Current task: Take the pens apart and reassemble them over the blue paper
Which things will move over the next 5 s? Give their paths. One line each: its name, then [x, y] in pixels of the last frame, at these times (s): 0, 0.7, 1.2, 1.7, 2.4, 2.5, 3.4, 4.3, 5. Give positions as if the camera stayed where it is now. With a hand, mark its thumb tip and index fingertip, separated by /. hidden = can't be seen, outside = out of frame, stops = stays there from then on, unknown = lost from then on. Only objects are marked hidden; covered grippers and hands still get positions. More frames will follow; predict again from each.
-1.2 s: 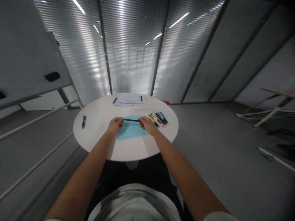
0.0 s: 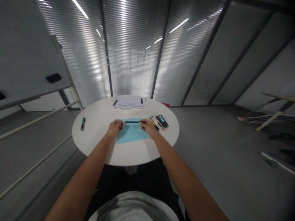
black pen: [133, 122] [135, 120] [133, 121] [134, 123] [141, 119] [143, 119] [145, 121] [137, 125] [136, 125]
thin pen refill: hidden hidden hidden hidden [124, 120] [123, 120] [126, 124] [126, 127] hidden
left hand: [124, 121]/[122, 123] [124, 121]/[123, 122] [129, 125]/[128, 124] [126, 122]/[125, 125] [120, 120]/[119, 122] [119, 120]/[118, 122] [124, 124]/[124, 125] [122, 125]/[124, 123] [120, 117]/[126, 118]
right hand: [139, 123]/[140, 122] [142, 121]/[144, 120] [141, 121]/[142, 120] [140, 123]/[141, 121] [147, 117]/[149, 118] [149, 116]/[150, 118] [146, 118]/[147, 117] [138, 130]/[135, 127] [123, 131]/[122, 130]

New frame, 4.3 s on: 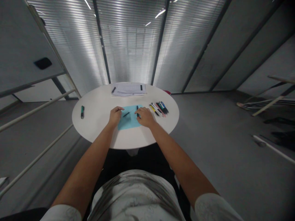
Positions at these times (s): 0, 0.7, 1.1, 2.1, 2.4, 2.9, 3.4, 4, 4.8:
left hand: [122, 113]/[124, 110] [120, 104]/[126, 106] [126, 107]/[128, 109] [128, 110]/[128, 112] [123, 109]/[123, 111] [125, 115]/[125, 114] [121, 111]/[121, 110] [108, 108]/[109, 108] [120, 110]/[121, 111]
right hand: [138, 117]/[135, 114] [124, 118]/[122, 117] [127, 115]/[124, 115] [129, 112]/[128, 113] [131, 112]/[129, 113] [132, 117]/[130, 117] [141, 109]/[140, 108] [150, 105]/[151, 106] [135, 115]/[135, 114]

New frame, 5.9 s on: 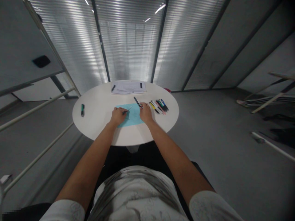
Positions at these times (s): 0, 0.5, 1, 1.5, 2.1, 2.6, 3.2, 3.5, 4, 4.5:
black pen: [138, 103] [137, 104] [132, 111] [135, 107] [133, 109] [134, 108] [133, 111] stops
thin pen refill: [126, 112] [127, 111] [124, 110] [124, 107] [121, 104] [115, 102] [118, 102] [116, 102] [116, 102] [126, 105]
left hand: [126, 113]/[128, 112] [125, 112]/[126, 112] [126, 111]/[127, 112] [123, 106]/[123, 106] [126, 106]/[126, 108] [119, 102]/[120, 103] [122, 103]/[122, 104] [122, 103]/[121, 104] [122, 103]/[121, 105] [128, 108]/[128, 109]
right hand: [142, 108]/[140, 104] [143, 110]/[139, 104] [135, 112]/[134, 111] [134, 109]/[133, 109] [132, 111]/[131, 111] [133, 111]/[131, 103] [131, 112]/[128, 107] [132, 111]/[129, 108] stops

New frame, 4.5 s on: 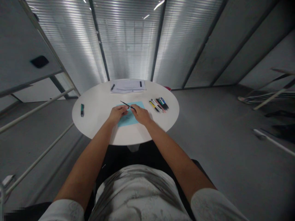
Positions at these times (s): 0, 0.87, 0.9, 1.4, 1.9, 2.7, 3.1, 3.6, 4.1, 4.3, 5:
thin pen refill: [125, 104] [132, 105] [132, 105] [131, 106] [134, 105] [132, 107] hidden hidden hidden hidden hidden
left hand: [127, 107]/[127, 108] [126, 113]/[128, 113] [126, 113]/[128, 113] [124, 111]/[124, 113] [123, 111]/[124, 111] [131, 114]/[129, 115] [128, 109]/[127, 109] stops

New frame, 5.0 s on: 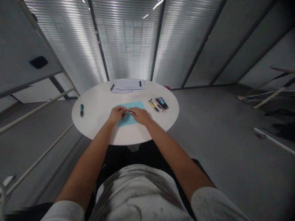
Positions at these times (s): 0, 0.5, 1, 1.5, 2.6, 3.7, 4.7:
small pen tip cone: hidden hidden hidden hidden [123, 109] [127, 110] [129, 112]

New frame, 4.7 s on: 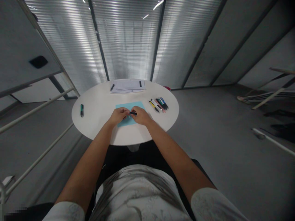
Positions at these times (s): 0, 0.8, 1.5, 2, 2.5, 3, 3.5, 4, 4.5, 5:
black pen: [133, 113] [132, 111] [131, 110] [130, 110] [130, 111] [129, 109] [129, 109] [137, 104] [142, 105] [144, 106]
left hand: [130, 112]/[129, 113] [128, 110]/[127, 111] [127, 109]/[125, 110] [126, 108]/[125, 110] [126, 108]/[124, 109] [125, 107]/[123, 109] [123, 106]/[121, 109] [130, 111]/[127, 112] [127, 109]/[126, 111] [125, 108]/[126, 110]
right hand: [132, 114]/[131, 113] [134, 113]/[131, 111] [132, 112]/[131, 112] [132, 111]/[131, 111] [132, 112]/[132, 111] [131, 111]/[132, 112] [131, 111]/[132, 111] [149, 97]/[137, 102] [154, 98]/[147, 104] [147, 99]/[146, 100]

